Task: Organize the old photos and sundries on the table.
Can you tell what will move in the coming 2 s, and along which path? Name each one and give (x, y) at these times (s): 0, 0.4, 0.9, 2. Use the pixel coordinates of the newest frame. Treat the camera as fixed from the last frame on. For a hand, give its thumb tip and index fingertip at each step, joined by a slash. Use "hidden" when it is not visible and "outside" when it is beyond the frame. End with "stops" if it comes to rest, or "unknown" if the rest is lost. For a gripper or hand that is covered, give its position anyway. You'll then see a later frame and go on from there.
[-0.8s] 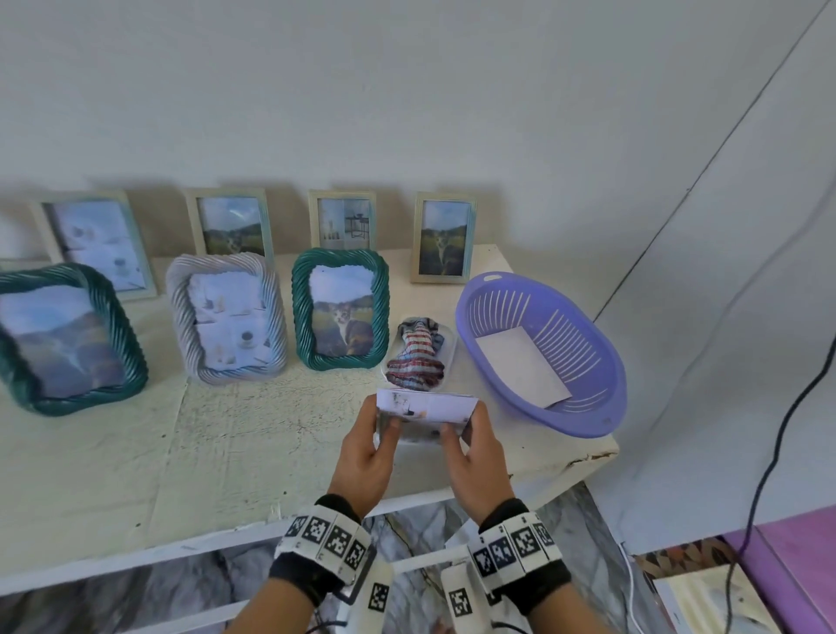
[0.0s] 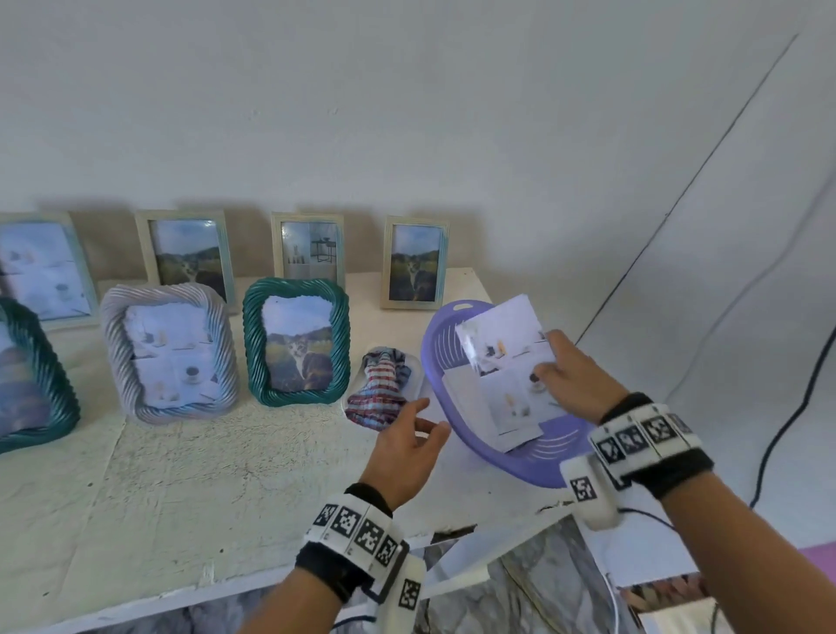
stack of printed photos: (512, 362) (501, 390) (501, 372) (501, 372)
purple plastic basket: (507, 396) (505, 390) (505, 385) (496, 354)
left hand: (444, 419)/(431, 397) (462, 416)/(452, 408) (452, 403)/(448, 395) (357, 412)/(363, 406)
right hand: (540, 366)/(533, 346) (506, 386)/(512, 371) (561, 386)/(560, 366) (406, 452)/(398, 418)

